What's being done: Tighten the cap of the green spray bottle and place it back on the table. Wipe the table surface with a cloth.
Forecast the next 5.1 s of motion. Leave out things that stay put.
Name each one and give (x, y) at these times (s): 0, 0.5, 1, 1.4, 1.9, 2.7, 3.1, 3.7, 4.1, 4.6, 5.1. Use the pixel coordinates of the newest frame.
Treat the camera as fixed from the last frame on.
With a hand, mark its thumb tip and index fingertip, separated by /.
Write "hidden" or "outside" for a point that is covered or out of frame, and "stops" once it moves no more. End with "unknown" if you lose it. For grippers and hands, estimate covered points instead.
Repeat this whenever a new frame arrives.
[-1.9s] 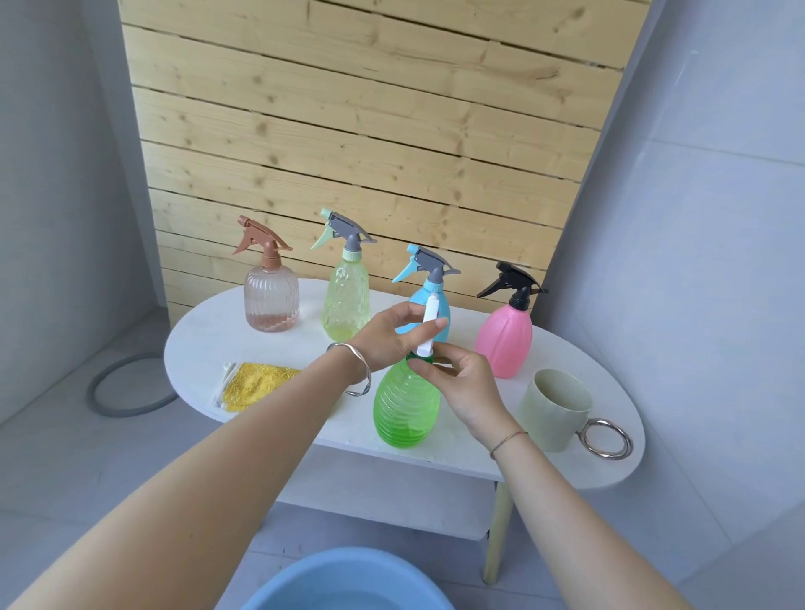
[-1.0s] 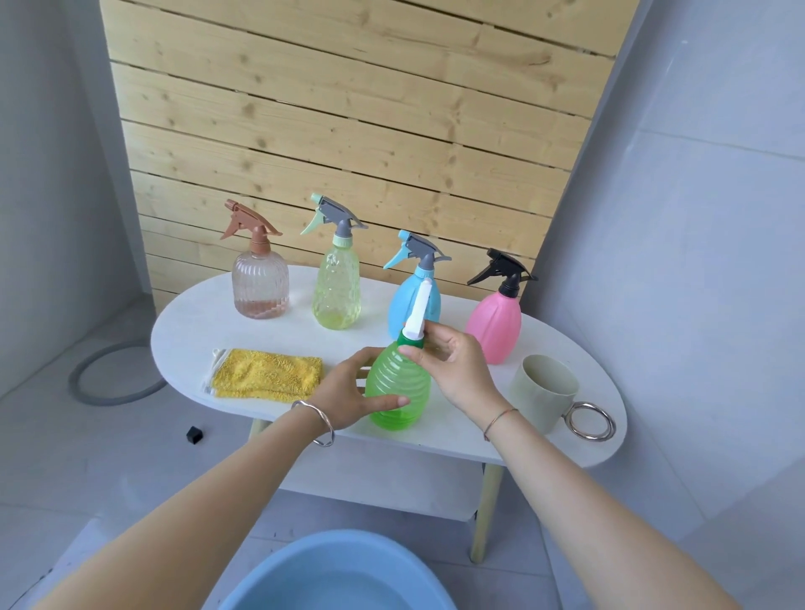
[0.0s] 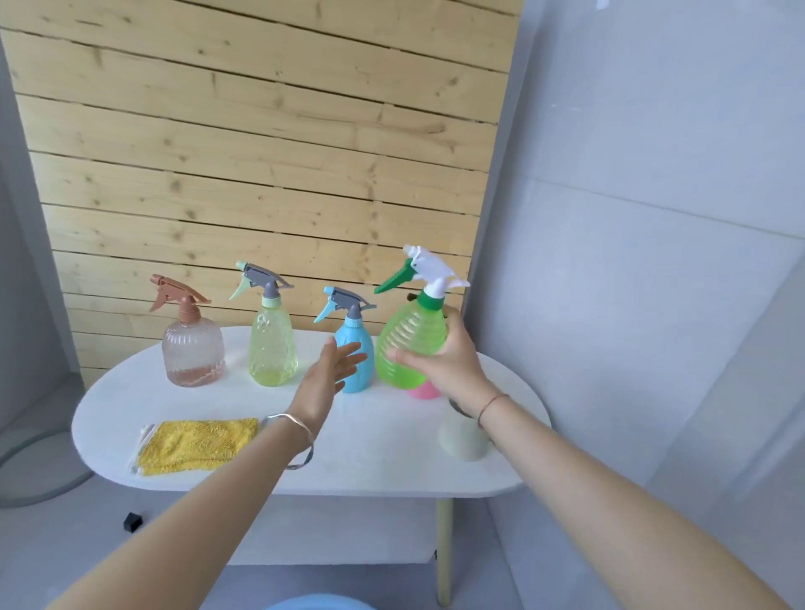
green ribbed spray bottle with white nozzle: (414, 332) (507, 330) (495, 364) stops
pale mug with metal ring handle: (463, 434) (463, 434) (463, 434) (463, 434) (463, 434) (373, 416) (89, 487) (4, 481) (53, 471) (181, 434) (229, 434)
yellow cloth: (196, 444) (196, 444) (196, 444) (196, 444) (196, 444) (196, 444) (221, 439) (155, 425) (224, 409) (345, 411) (385, 400)
left hand: (333, 337)/(366, 344) (418, 355)/(413, 355) (422, 356)/(411, 352) (424, 357)/(413, 355) (422, 360)/(413, 357) (395, 448)/(366, 395) (98, 531)/(95, 456) (17, 509)/(4, 450) (67, 494)/(52, 442) (205, 451)/(177, 413) (247, 452)/(226, 416)
right hand: (388, 352)/(423, 313) (489, 346)/(512, 324) (483, 383)/(494, 355) (483, 378)/(500, 352) (478, 375)/(508, 360) (443, 382)/(423, 397) (202, 461)/(196, 422) (102, 443)/(90, 420) (212, 417)/(194, 390) (337, 416)/(325, 390) (381, 407)/(373, 380)

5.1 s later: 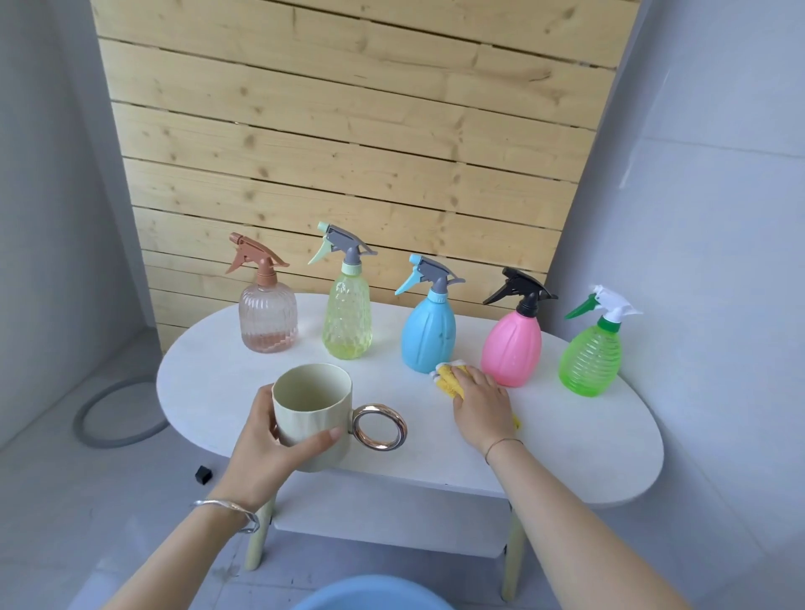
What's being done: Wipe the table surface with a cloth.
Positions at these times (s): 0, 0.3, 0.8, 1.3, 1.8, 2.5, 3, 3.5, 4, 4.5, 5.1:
pale mug with metal ring handle: (313, 413) (296, 412) (203, 402) (325, 429) (430, 422) (423, 418) (418, 424) (406, 416) (397, 404) (399, 393) (373, 394)
yellow cloth: (453, 384) (451, 384) (294, 437) (432, 427) (606, 422) (525, 402) (537, 386) (471, 385) (495, 423) (521, 433) (498, 426)
left hand: (338, 438)/(309, 392) (325, 437)/(292, 388) (217, 431)/(188, 376) (351, 470)/(320, 409) (481, 458)/(437, 400) (474, 446)/(432, 393) (463, 451)/(425, 401) (450, 442)/(413, 391) (438, 428)/(401, 380) (437, 410)/(400, 367) (408, 416)/(372, 373)
right hand: (459, 393)/(450, 362) (457, 396)/(450, 365) (278, 458)/(268, 422) (441, 446)/(425, 408) (617, 434)/(602, 399) (537, 414)/(517, 381) (543, 391)/(534, 369) (469, 417)/(461, 390) (480, 429)/(469, 400) (491, 346)/(529, 318) (486, 405)/(487, 380)

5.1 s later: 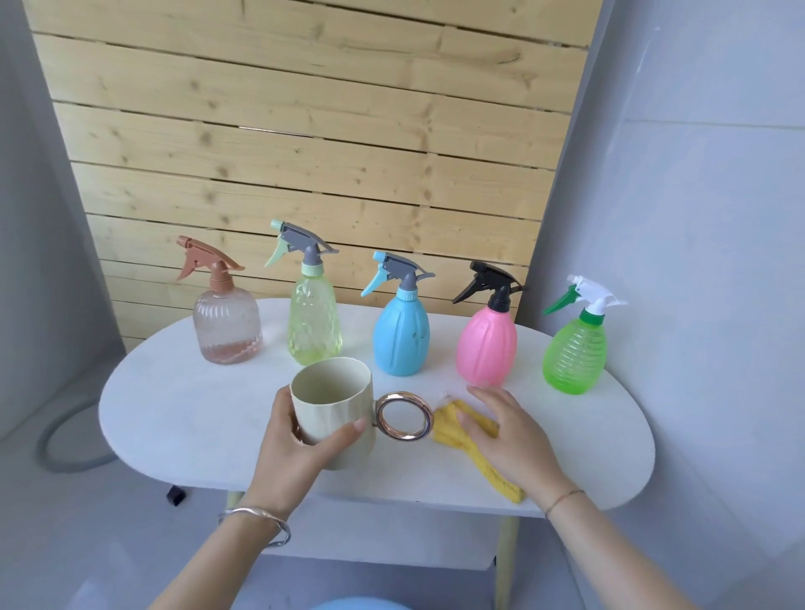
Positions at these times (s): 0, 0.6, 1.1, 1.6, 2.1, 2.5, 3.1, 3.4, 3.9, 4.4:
pale mug with metal ring handle: (333, 407) (416, 403) (545, 406) (561, 411) (547, 413) stops
yellow cloth: (468, 436) (564, 432) (712, 494) (700, 503) (478, 460) (273, 450) (322, 411) (120, 410) (139, 453) (185, 429)
left hand: (362, 433)/(328, 384) (457, 427)/(407, 375) (588, 436)/(529, 388) (619, 442)/(523, 377) (274, 440)/(244, 393) (143, 472)/(125, 446) (66, 484)/(50, 468) (81, 445)/(71, 423) (140, 447)/(173, 408) (189, 416)/(200, 382)
right hand: (461, 411)/(463, 384) (559, 440)/(546, 405) (684, 471)/(676, 434) (650, 476)/(656, 441) (463, 455)/(456, 433) (275, 449)/(291, 422) (349, 406)/(349, 382) (160, 408)/(171, 376) (219, 459)/(211, 411) (255, 431)/(249, 382)

